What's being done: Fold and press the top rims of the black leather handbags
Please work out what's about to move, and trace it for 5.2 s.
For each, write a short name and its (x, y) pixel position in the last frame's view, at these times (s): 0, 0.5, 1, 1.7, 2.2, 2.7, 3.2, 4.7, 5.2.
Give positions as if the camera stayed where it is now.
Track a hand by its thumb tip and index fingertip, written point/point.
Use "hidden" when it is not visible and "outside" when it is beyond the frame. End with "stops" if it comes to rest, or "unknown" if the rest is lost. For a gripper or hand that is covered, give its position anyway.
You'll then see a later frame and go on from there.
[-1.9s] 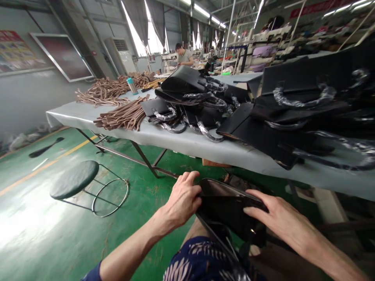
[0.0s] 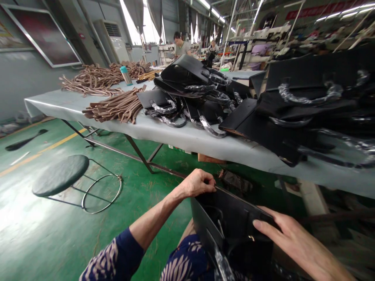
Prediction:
black leather handbag: (231, 232) (231, 230) (231, 230) (231, 226) (230, 224) (229, 222) (229, 223) (227, 225) (224, 226)
right hand: (254, 218)/(244, 208) (253, 217)/(243, 205) (254, 217)/(243, 206) (259, 205)/(254, 206) (258, 200)/(256, 210) (253, 194)/(248, 202) (251, 194)/(248, 201) (234, 188)/(243, 201) (223, 187)/(225, 195)

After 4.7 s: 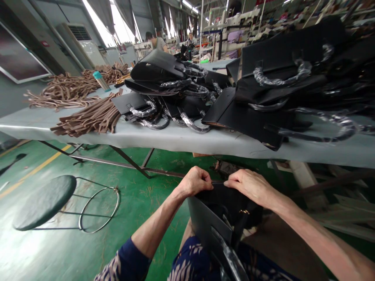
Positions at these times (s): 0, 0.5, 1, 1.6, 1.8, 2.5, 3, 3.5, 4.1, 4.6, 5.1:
black leather handbag: (223, 222) (220, 224) (221, 225) (241, 238) (245, 237) (253, 243) (254, 245) (256, 241) (259, 242) (262, 241) (280, 250)
left hand: (214, 188)/(210, 189) (213, 187)/(209, 188) (197, 170)/(194, 168) (207, 198)/(217, 180) (214, 202)/(225, 185) (226, 196)/(238, 190) (227, 190)/(228, 191) (236, 189)/(233, 190) (235, 186)/(235, 187) (234, 186)/(238, 178) (256, 196)/(260, 194)
right hand: (225, 182)/(235, 194) (214, 183)/(217, 191) (222, 186)/(227, 195) (249, 195)/(261, 210) (256, 198)/(270, 211) (253, 200)/(266, 213) (251, 198)/(263, 211) (252, 193)/(254, 197) (251, 188)/(257, 201) (253, 186)/(255, 196) (276, 195)/(289, 209)

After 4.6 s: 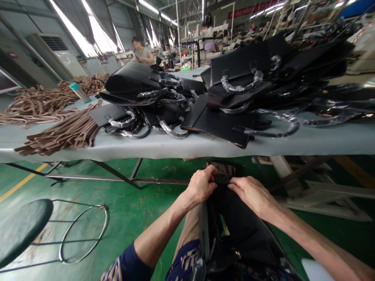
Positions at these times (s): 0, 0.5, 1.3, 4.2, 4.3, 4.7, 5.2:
black leather handbag: (241, 236) (257, 241) (257, 237) (242, 245) (242, 244) (244, 245) (245, 245)
left hand: (215, 186)/(218, 178) (234, 193)/(239, 190) (235, 194)/(238, 190) unknown
right hand: (231, 184)/(234, 193) (250, 189)/(261, 200) (250, 189)/(250, 195) (235, 191)/(229, 198) (234, 191)/(228, 197) (231, 191)/(229, 197) (232, 187)/(229, 194)

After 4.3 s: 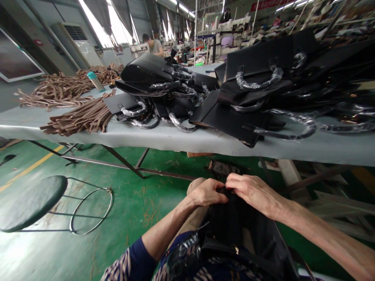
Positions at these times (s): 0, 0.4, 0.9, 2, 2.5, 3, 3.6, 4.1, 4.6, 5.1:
black leather handbag: (237, 238) (239, 239) (240, 239) (236, 238) (243, 226) (241, 223) (204, 205) (198, 210) stops
left hand: (228, 202)/(225, 200) (240, 212)/(224, 201) (228, 199)/(227, 197) unknown
right hand: (236, 188)/(229, 194) (232, 188)/(229, 193) (234, 185)/(230, 191) (229, 188)/(227, 191) (235, 176)/(244, 186) (241, 180)/(251, 187) (208, 174)/(214, 179) (202, 178)/(210, 183) (201, 181)/(211, 185) (199, 181)/(209, 184)

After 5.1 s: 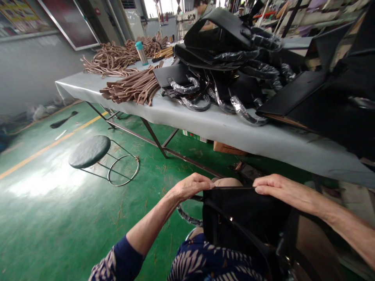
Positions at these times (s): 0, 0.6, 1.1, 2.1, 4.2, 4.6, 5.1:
left hand: (214, 187)/(214, 193) (208, 185)/(213, 188) (210, 189)/(215, 192) (209, 190)/(212, 194) (216, 189)/(214, 198) (220, 195)/(216, 201) (221, 197)/(217, 204)
right hand: (254, 189)/(268, 198) (250, 190)/(263, 200) (255, 195)/(269, 205) (242, 187)/(231, 190) unknown

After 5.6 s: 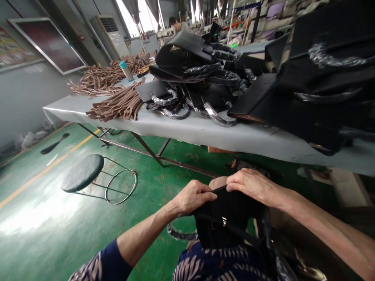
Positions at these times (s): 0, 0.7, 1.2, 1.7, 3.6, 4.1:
black leather handbag: (233, 222) (232, 228) (231, 234) (243, 237) (245, 210) (235, 238)
left hand: (215, 196)/(206, 204) (233, 196)/(226, 191) (231, 187)/(223, 193) (240, 190)/(231, 187) (212, 188)/(212, 156) (187, 168)/(201, 170)
right hand: (226, 187)/(232, 196) (240, 182)/(242, 192) (256, 193)/(249, 182) (253, 196)/(247, 198) (281, 206)/(264, 205) unknown

